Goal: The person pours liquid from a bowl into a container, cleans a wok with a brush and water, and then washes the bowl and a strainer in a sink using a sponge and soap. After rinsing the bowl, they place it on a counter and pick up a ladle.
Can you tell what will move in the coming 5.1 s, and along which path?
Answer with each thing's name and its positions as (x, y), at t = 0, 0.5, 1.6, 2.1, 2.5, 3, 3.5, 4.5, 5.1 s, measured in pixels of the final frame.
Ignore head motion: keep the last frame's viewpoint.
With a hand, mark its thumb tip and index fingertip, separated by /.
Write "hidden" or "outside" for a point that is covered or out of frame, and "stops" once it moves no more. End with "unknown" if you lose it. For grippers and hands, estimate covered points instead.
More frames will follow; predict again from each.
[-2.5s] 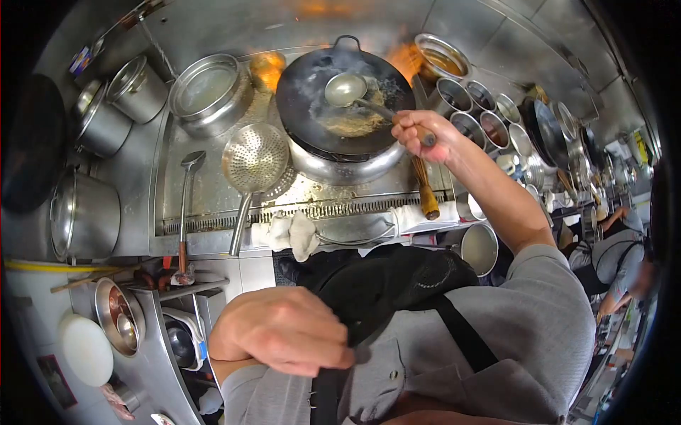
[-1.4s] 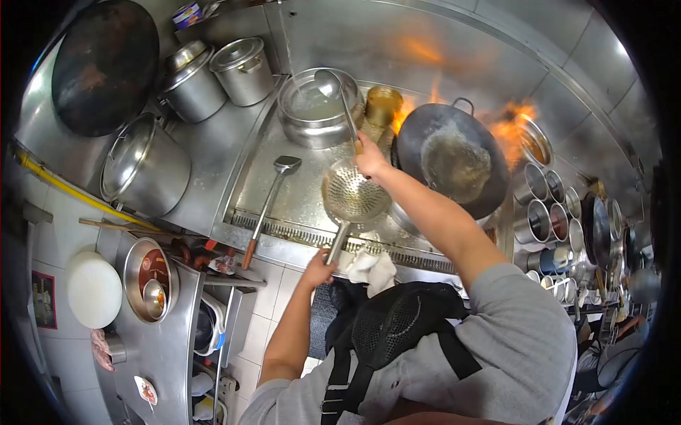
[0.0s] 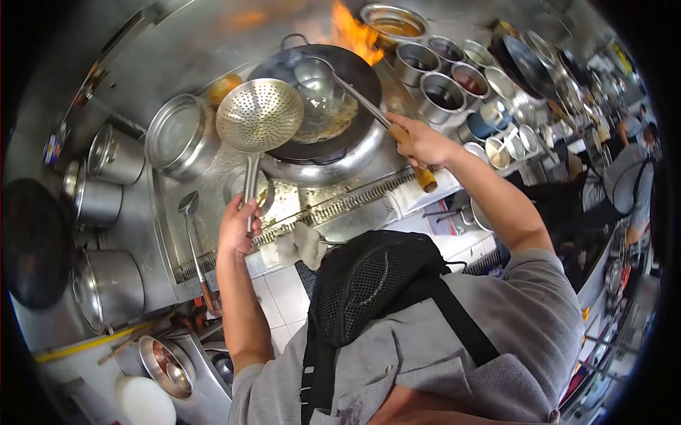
long steel ladle with wooden handle: (349, 90) (434, 136) (419, 136) stops
perforated steel strainer: (260, 121) (299, 110) (308, 111) (303, 113) (305, 114) (286, 104) (194, 167) (237, 191) (237, 191)
bamboo wok brush: (422, 173) (422, 173) (366, 75) (327, 116) (319, 83) (353, 83) (346, 124) (311, 112) (318, 120)
small white cloth: (285, 248) (285, 248) (285, 248) (285, 248) (285, 248) (285, 248) (285, 248) (229, 240) (317, 161)
left hand: (254, 197)/(251, 193) (278, 156)/(279, 160) (277, 156)/(273, 167) (275, 158)/(269, 167) (272, 151)/(267, 164) (247, 144)/(238, 132) (229, 233)/(215, 232) (235, 237)/(226, 230) (318, 152)/(318, 153)
right hand: (400, 150)/(388, 119) (453, 207)/(454, 177) (374, 107)/(374, 78) (337, 112)/(328, 105) (332, 93)/(336, 89) (371, 84)/(362, 76) (358, 111)/(349, 103) (325, 112)/(323, 102) (328, 125)/(330, 118)

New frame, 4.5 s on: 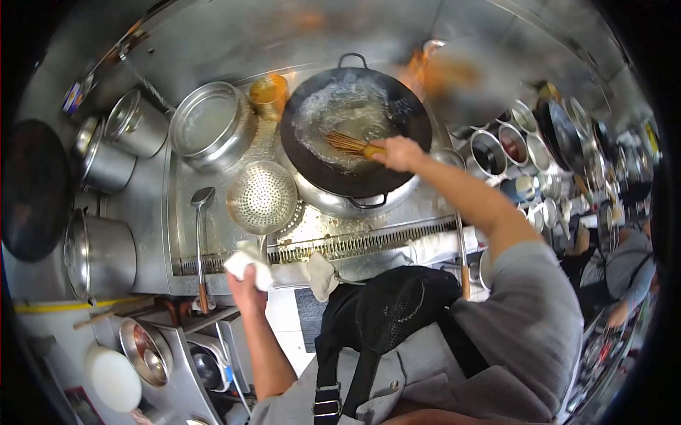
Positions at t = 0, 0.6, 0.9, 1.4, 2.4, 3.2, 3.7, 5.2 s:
bamboo wok brush: (360, 148) (365, 159) (416, 135) (336, 116) (334, 133) (351, 142) (411, 118) (418, 115)
small white cloth: (248, 263) (357, 201) (305, 187) (298, 181) (292, 181) (291, 181) (292, 180) (289, 175)
left hand: (255, 263)/(246, 251) (358, 193)/(357, 193) (318, 181)/(306, 181) (311, 186)/(304, 183) (306, 184)/(304, 182) (305, 178)/(295, 174) (306, 182)/(293, 175) (301, 178)/(294, 172)
right hand: (375, 152)/(374, 139) (376, 168)/(378, 159) (428, 135)/(431, 127) (342, 129)/(347, 119) (336, 137)/(341, 135) (359, 152)/(368, 148) (405, 124)/(409, 118) (423, 126)/(424, 118)

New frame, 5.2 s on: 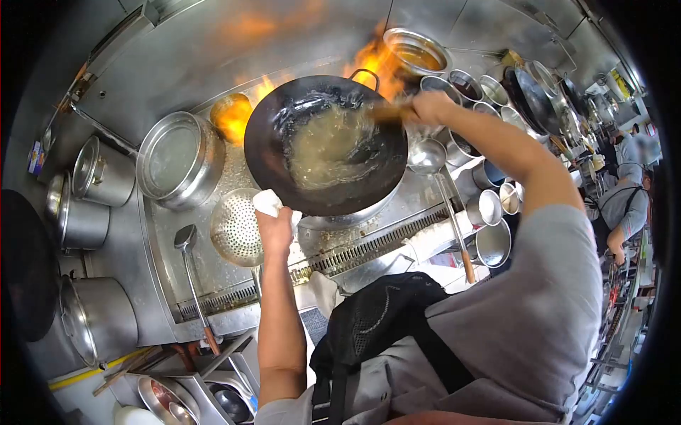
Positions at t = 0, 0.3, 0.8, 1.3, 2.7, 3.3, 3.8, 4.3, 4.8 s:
bamboo wok brush: (394, 112) (324, 131) (405, 179) (456, 179) (426, 167) (494, 80) (333, 109) (328, 83) (420, 35)
black two-handled wok: (326, 146) (319, 142) (317, 150) (317, 153) (365, 138) (327, 148) (329, 140) stops
small white cloth: (272, 204) (274, 206) (269, 216) (273, 224) (358, 253) (339, 223) (346, 212) (346, 212) (316, 277)
left hand: (285, 204)/(275, 198) (287, 206)/(281, 199) (284, 217)/(273, 202) (291, 225)/(275, 211) (368, 251)/(344, 241) (346, 213)/(342, 215) (354, 203)/(354, 205) (356, 204)/(352, 204) (327, 280)/(311, 266)
right hand: (403, 123)/(401, 114) (338, 142)/(339, 126) (426, 195)/(425, 177) (476, 195)/(472, 183) (443, 177)/(435, 174) (516, 96)/(501, 93) (334, 125)/(341, 112) (338, 101)/(343, 89) (426, 60)/(429, 51)

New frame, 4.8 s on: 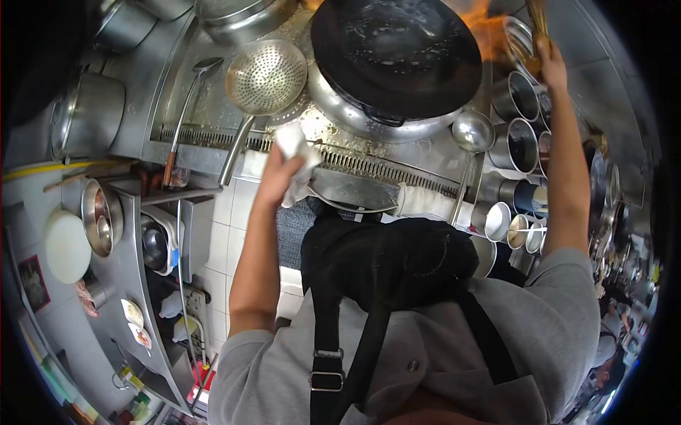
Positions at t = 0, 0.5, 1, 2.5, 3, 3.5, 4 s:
long steel ladle with wooden handle: (465, 175) (465, 175) (472, 186) (457, 192) (470, 198) (396, 42) (241, 1)
perforated steel strainer: (265, 83) (265, 83) (265, 83) (265, 83) (252, 90) (221, 103) (226, 113)
bamboo wok brush: (539, 30) (439, 178) stops
small white cloth: (295, 146) (273, 159) stops
left hand: (303, 154)/(298, 134) (273, 166)/(264, 144) (263, 166)/(251, 140) (186, 148)/(182, 128) (216, 160)/(217, 144) (195, 175)/(197, 161) (192, 184)/(194, 168)
right hand: (531, 47)/(539, 47) (448, 207)/(454, 191) (450, 252)/(451, 247) (428, 244)/(439, 233) (418, 268)/(429, 264) (317, 172)/(336, 149) (214, 41)/(221, 34)

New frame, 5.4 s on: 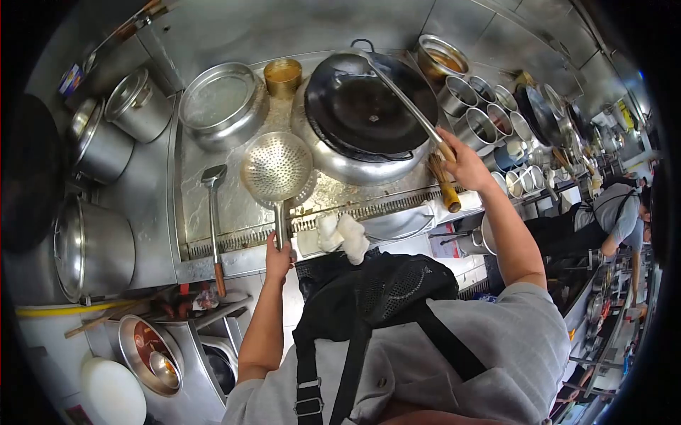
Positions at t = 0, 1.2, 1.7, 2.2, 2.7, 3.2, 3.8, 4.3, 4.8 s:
long steel ladle with wooden handle: (402, 98) (458, 180) (459, 184) (459, 184) (459, 184) hidden hidden hidden hidden
left hand: (288, 241)/(275, 230) (273, 275)/(270, 271) (282, 251)/(293, 254) (365, 297)/(369, 296) (426, 296)/(426, 292) (407, 298)/(412, 298) outside outside outside
right hand: (446, 161)/(442, 126) (471, 242)/(476, 224) (446, 328)/(463, 312) outside/(426, 418) outside (295, 424)/outside outside outside outside

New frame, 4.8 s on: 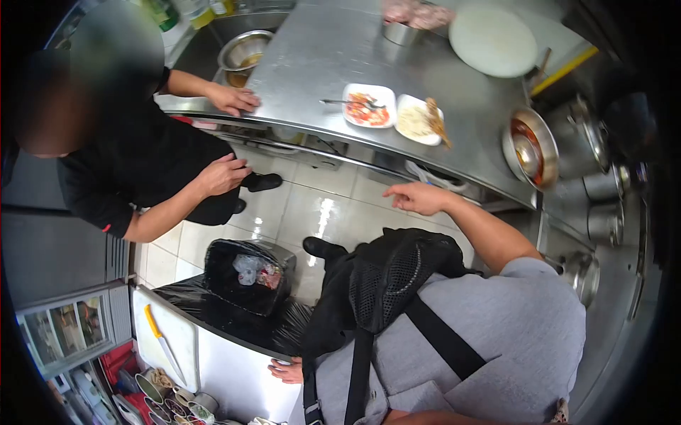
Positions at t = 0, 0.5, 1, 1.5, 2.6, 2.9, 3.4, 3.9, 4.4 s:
steel mixing bowl: (247, 53) (247, 53) (247, 53) (247, 53) (248, 51) (243, 49) (238, 56) (242, 68) (224, 26)
left hand: (281, 353)/(267, 357) (173, 217)/(165, 210) (183, 64)/(183, 56) (200, 28)/(202, 20) (237, 37)/(238, 37) (224, 32)/(224, 33) (233, 38)/(232, 38) (217, 62)/(218, 62) (219, 25)/(221, 23)
right hand: (401, 203)/(386, 192) (293, 132)/(277, 125) (263, 61)/(254, 59) (248, 45)/(244, 41) (274, 70)/(274, 65) (222, 47)/(221, 47) (224, 30)/(225, 30) (228, 31)/(228, 31) (235, 26)/(246, 18)

